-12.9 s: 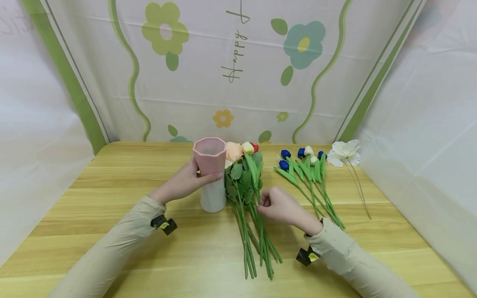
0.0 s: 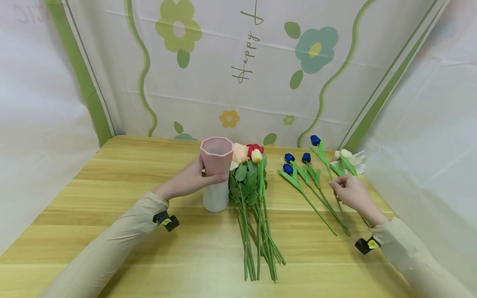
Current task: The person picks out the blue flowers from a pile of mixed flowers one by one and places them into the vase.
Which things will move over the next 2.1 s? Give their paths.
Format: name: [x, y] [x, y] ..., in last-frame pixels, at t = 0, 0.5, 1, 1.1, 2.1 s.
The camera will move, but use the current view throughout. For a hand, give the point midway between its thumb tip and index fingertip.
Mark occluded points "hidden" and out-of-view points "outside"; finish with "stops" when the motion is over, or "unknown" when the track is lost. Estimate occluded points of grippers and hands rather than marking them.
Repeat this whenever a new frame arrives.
blue tulip: [329, 170] [333, 164] [339, 153] [339, 152] hidden
left hand: [223, 163] [207, 139] [212, 150] [217, 157] unknown
right hand: [334, 186] [335, 178] [337, 168] [337, 168] unknown

